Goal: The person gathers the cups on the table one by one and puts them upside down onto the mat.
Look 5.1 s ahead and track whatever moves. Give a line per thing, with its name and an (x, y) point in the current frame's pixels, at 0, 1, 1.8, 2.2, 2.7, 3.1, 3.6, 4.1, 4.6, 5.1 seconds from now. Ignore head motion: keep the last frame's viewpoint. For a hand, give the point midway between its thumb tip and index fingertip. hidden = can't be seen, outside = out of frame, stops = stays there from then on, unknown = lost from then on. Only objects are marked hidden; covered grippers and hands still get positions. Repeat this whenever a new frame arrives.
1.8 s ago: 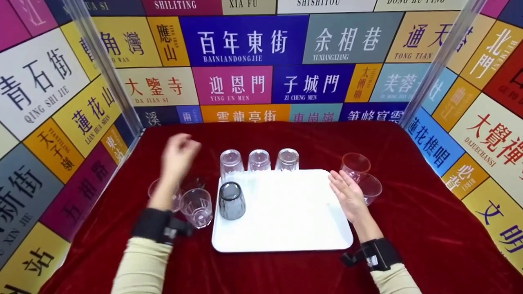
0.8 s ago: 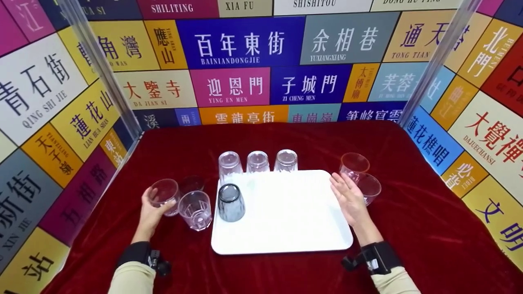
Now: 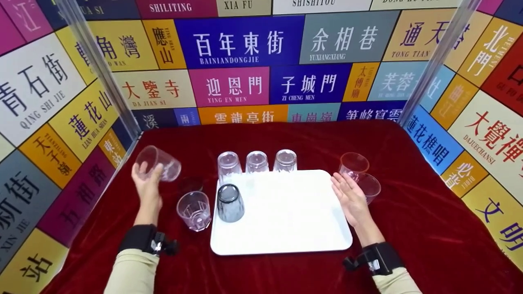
clear plastic cup: (159, 164) (197, 143) (232, 146) (244, 155) (259, 202) stops
left hand: (154, 161) (192, 137) (228, 142) (208, 142) (207, 154) (205, 156) stops
right hand: (348, 174) (330, 159) (254, 138) (263, 137) (263, 184) (259, 189) (262, 182) (374, 152) (377, 184) (370, 184)

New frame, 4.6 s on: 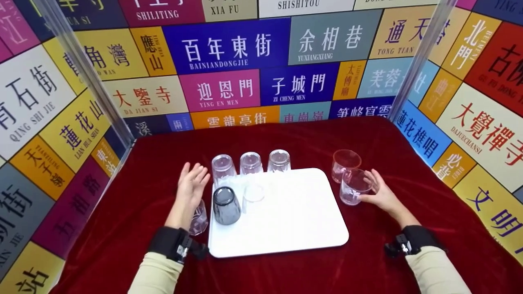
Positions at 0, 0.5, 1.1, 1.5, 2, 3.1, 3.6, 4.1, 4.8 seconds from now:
clear plastic cup: (355, 187) (355, 187) (343, 171) (334, 166) (321, 163) (294, 175) (284, 196) stops
right hand: (370, 179) (363, 179) (360, 166) (347, 161) (337, 158) (358, 162) (363, 172) (368, 176) (372, 163)

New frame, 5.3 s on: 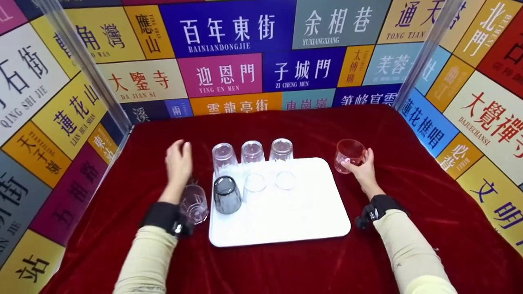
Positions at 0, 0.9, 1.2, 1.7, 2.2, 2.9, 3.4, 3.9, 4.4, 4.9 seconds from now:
pink translucent cup: (349, 156) (349, 151) (339, 130) (310, 131) (295, 140) (287, 140) (247, 189) (236, 223) (228, 226) (227, 224)
left hand: (191, 139) (182, 147) (205, 138) (250, 133) (270, 131) (277, 131) (258, 178) (249, 213) (242, 216) (236, 190)
right hand: (362, 151) (356, 144) (347, 127) (324, 123) (307, 134) (305, 137) (353, 141) (372, 149) unknown

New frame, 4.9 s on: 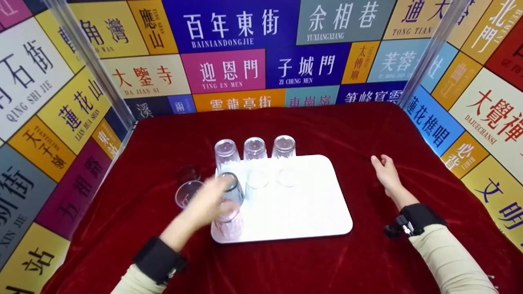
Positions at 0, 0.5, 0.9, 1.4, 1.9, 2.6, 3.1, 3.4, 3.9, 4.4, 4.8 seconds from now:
clear faceted tumbler: (190, 196) (190, 196) (190, 196) (190, 196) (193, 200) (194, 187) (200, 143) (219, 139) (241, 141) (260, 139) (269, 138)
left hand: (239, 187) (163, 161) (180, 179) (181, 189) (195, 195) (197, 179) (198, 141) (217, 132) (238, 136) (256, 133) (245, 139)

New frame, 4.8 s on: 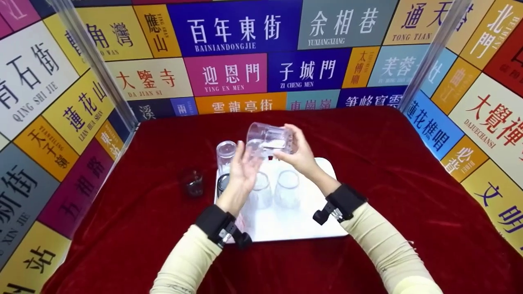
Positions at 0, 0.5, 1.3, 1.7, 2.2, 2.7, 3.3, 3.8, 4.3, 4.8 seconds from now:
clear faceted tumbler: (270, 140) (269, 194) (260, 215) stops
small dark tinted cup: (192, 183) (192, 183) (192, 183) (192, 183) (191, 178) (186, 175) (197, 143) (228, 136) (261, 136) (272, 138)
left hand: (247, 140) (197, 139) (190, 159) (190, 168) (197, 173) (193, 172) (202, 140) (232, 133) (263, 132) (272, 136)
right hand: (284, 136) (272, 187) (261, 208) (295, 153) (357, 145) (354, 148) (353, 145) (333, 142) (284, 131) (283, 136)

